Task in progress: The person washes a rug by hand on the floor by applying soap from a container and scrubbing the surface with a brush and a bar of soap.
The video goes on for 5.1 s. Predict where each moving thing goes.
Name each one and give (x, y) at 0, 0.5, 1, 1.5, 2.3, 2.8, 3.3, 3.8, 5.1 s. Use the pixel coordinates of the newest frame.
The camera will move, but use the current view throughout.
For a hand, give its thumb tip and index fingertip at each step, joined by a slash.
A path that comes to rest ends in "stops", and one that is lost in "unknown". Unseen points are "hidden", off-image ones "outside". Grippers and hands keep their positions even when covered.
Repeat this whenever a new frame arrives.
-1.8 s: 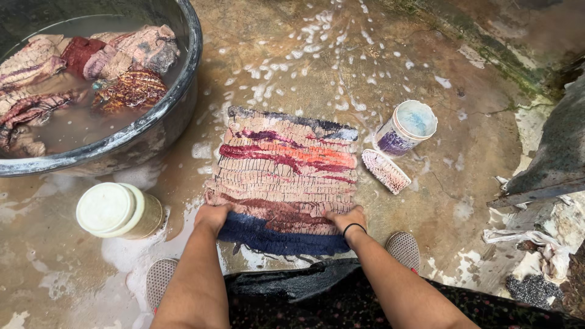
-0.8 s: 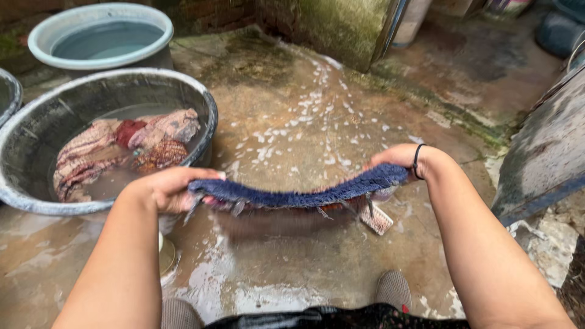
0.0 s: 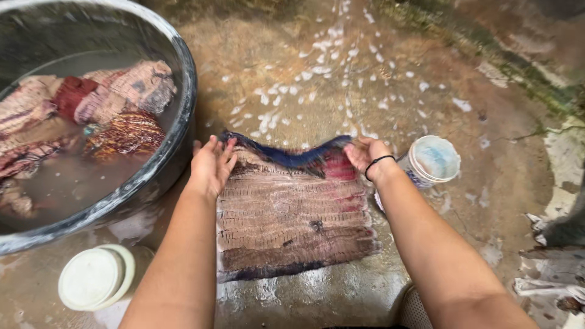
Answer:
striped woven rag rug: (294, 208) (299, 193) stops
white scrub brush: (378, 201) (378, 201) (378, 201) (378, 201) (378, 201) (401, 203) (330, 180) (342, 208) (361, 211)
small dark scrap of lint: (316, 225) (322, 232) (324, 203) (327, 169) hidden hidden (302, 171) (283, 164) hidden
left hand: (212, 141)/(200, 139) (279, 215)/(261, 182) (294, 243)/(285, 213) (331, 185)/(337, 191) (310, 202)/(311, 209) (285, 156)/(295, 163) (326, 182)/(314, 177) (295, 170)/(299, 181) (275, 156)/(286, 156)
right hand: (362, 140)/(355, 143) (319, 222)/(322, 211) (340, 227)/(337, 224) (341, 179)/(337, 175) (343, 200)/(343, 196) (395, 226)/(421, 193) (331, 210)/(340, 170) (340, 196)/(338, 166) (356, 195)/(358, 168)

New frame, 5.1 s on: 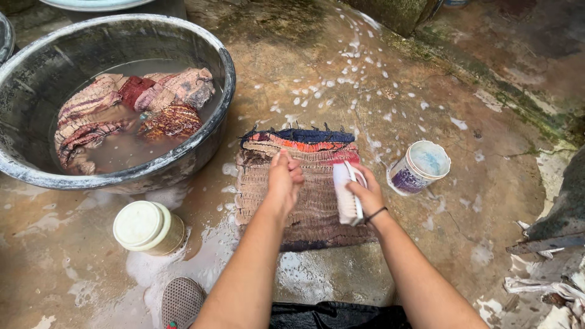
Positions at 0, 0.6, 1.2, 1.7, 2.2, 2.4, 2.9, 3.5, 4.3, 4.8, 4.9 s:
white scrub brush: (348, 192) (340, 191) (397, 205) (411, 200) stops
small dark scrap of lint: hidden hidden hidden hidden hidden hidden (310, 184) (314, 113) (317, 43) (324, 58) (324, 58)
left hand: (282, 150)/(291, 151) (306, 164)/(311, 169) (282, 161)/(286, 172) (332, 210)/(311, 201) (291, 158)/(297, 170) (296, 160)/(304, 168) (298, 175)/(313, 188) (293, 199)/(306, 208) (270, 101)/(262, 86) (255, 72)/(255, 62) (264, 78)/(262, 59)
right hand: (348, 187)/(351, 165) (342, 185)/(345, 167) (346, 209)/(356, 179) (330, 180)/(325, 188) (298, 213)/(304, 192) (309, 200)/(300, 197) (322, 189)/(319, 183) (343, 170)/(340, 168) (320, 73)/(326, 64) (337, 106)/(337, 93) (340, 108)/(340, 88)

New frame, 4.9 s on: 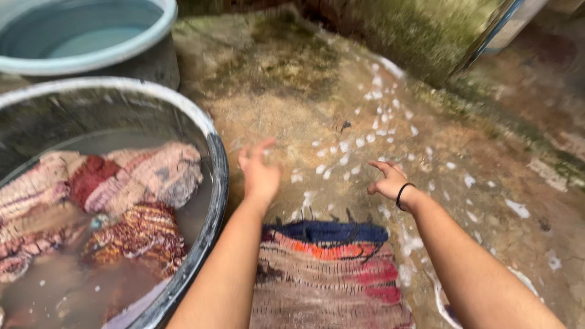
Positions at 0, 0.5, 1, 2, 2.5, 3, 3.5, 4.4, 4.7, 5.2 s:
white and purple soap tub: (512, 292) (512, 292) (498, 278) outside (125, 214) (105, 289) (113, 282) outside outside outside
left hand: (275, 166)/(272, 140) (317, 205)/(305, 153) (365, 279)/(355, 223) outside (67, 242)/(110, 240) (76, 295)/(89, 293) (77, 289)/(67, 292) (139, 299)/(123, 277) (318, 326)/(297, 298) (409, 292)/(360, 276)
right hand: (372, 191)/(370, 164) (402, 191)/(395, 160) (454, 287)/(453, 264) (391, 311)/(395, 319) (387, 277)/(378, 271) (316, 281)/(309, 273) (299, 280)/(293, 274) (376, 303)/(368, 295) (384, 288)/(365, 302) (349, 245)/(336, 248)

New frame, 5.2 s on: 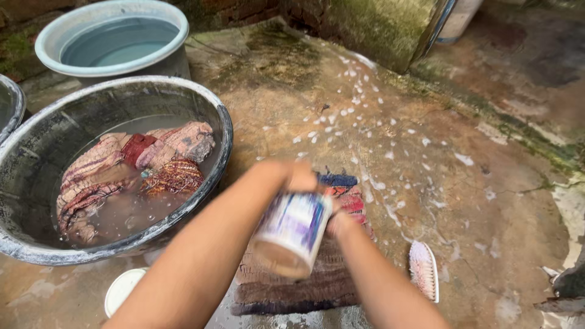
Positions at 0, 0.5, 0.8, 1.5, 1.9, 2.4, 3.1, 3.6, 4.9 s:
white scrub brush: (423, 271) (423, 271) (423, 271) (423, 271) (423, 271) (423, 271) (428, 270) (386, 262) (327, 227)
white and purple soap tub: (292, 230) (286, 252) (289, 276) (326, 233) (392, 213) (395, 206) (416, 206) stops
left hand: (325, 193)/(303, 193) (320, 222)/(293, 208) (325, 230)/(298, 223) (339, 232)/(327, 193) (299, 267)/(282, 234) (292, 280)/(282, 240) (287, 291)/(281, 250) (271, 283)/(253, 230) (259, 289)/(253, 226)
right hand: (313, 194)/(303, 197) (311, 205)/(301, 208) (311, 220)/(298, 232) (353, 224)/(345, 212) (411, 220)/(414, 211) (395, 236)/(424, 209) (419, 271)/(453, 267) (385, 271)/(408, 245) (323, 242)/(336, 229)

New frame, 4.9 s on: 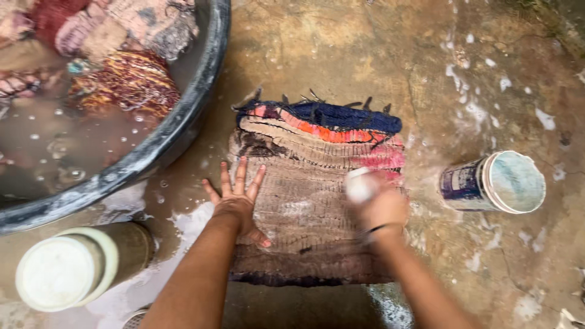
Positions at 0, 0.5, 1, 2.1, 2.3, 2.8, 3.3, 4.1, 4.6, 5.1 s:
white scrub brush: (363, 190) (398, 244) (446, 289) (367, 308) (323, 280) (376, 286) (392, 282) (253, 287) (243, 279) (235, 270)
left hand: (264, 246)/(260, 165) (271, 273)/(251, 202) (263, 292)/(244, 214) (261, 292)/(242, 211) (262, 289)/(242, 210) (264, 294)/(247, 214) (263, 297)/(245, 215) (268, 291)/(251, 211) (248, 267)/(190, 217) (240, 283)/(188, 213)
right hand: (347, 201)/(366, 187) (363, 222)/(389, 205) (402, 232)/(406, 222) (346, 246)/(364, 227) (303, 256)/(321, 242) (357, 251)/(376, 237) (368, 240)/(381, 232) (262, 277)/(277, 242) (267, 260)/(277, 229) (276, 242)/(273, 226)

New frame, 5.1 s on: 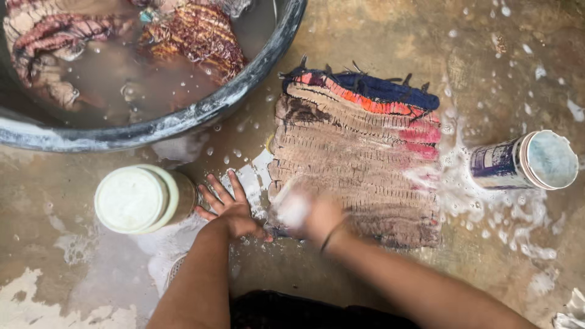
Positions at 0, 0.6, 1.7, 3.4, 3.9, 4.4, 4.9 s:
white scrub brush: (292, 207) (277, 230) (276, 220) (346, 201) (406, 157) (411, 144) (308, 161)
left hand: (272, 238)/(226, 169) (271, 235)/(226, 169) (274, 211)/(236, 169) (282, 184)/(237, 167) (271, 169)/(231, 160) (270, 162)/(217, 165) (265, 161)/(220, 169)
right hand: (306, 205)/(303, 191) (288, 242)/(273, 211) (280, 237)/(295, 211) (342, 220)/(356, 202) (390, 161)/(400, 150) (389, 153)/(407, 135) (310, 176)/(314, 148)

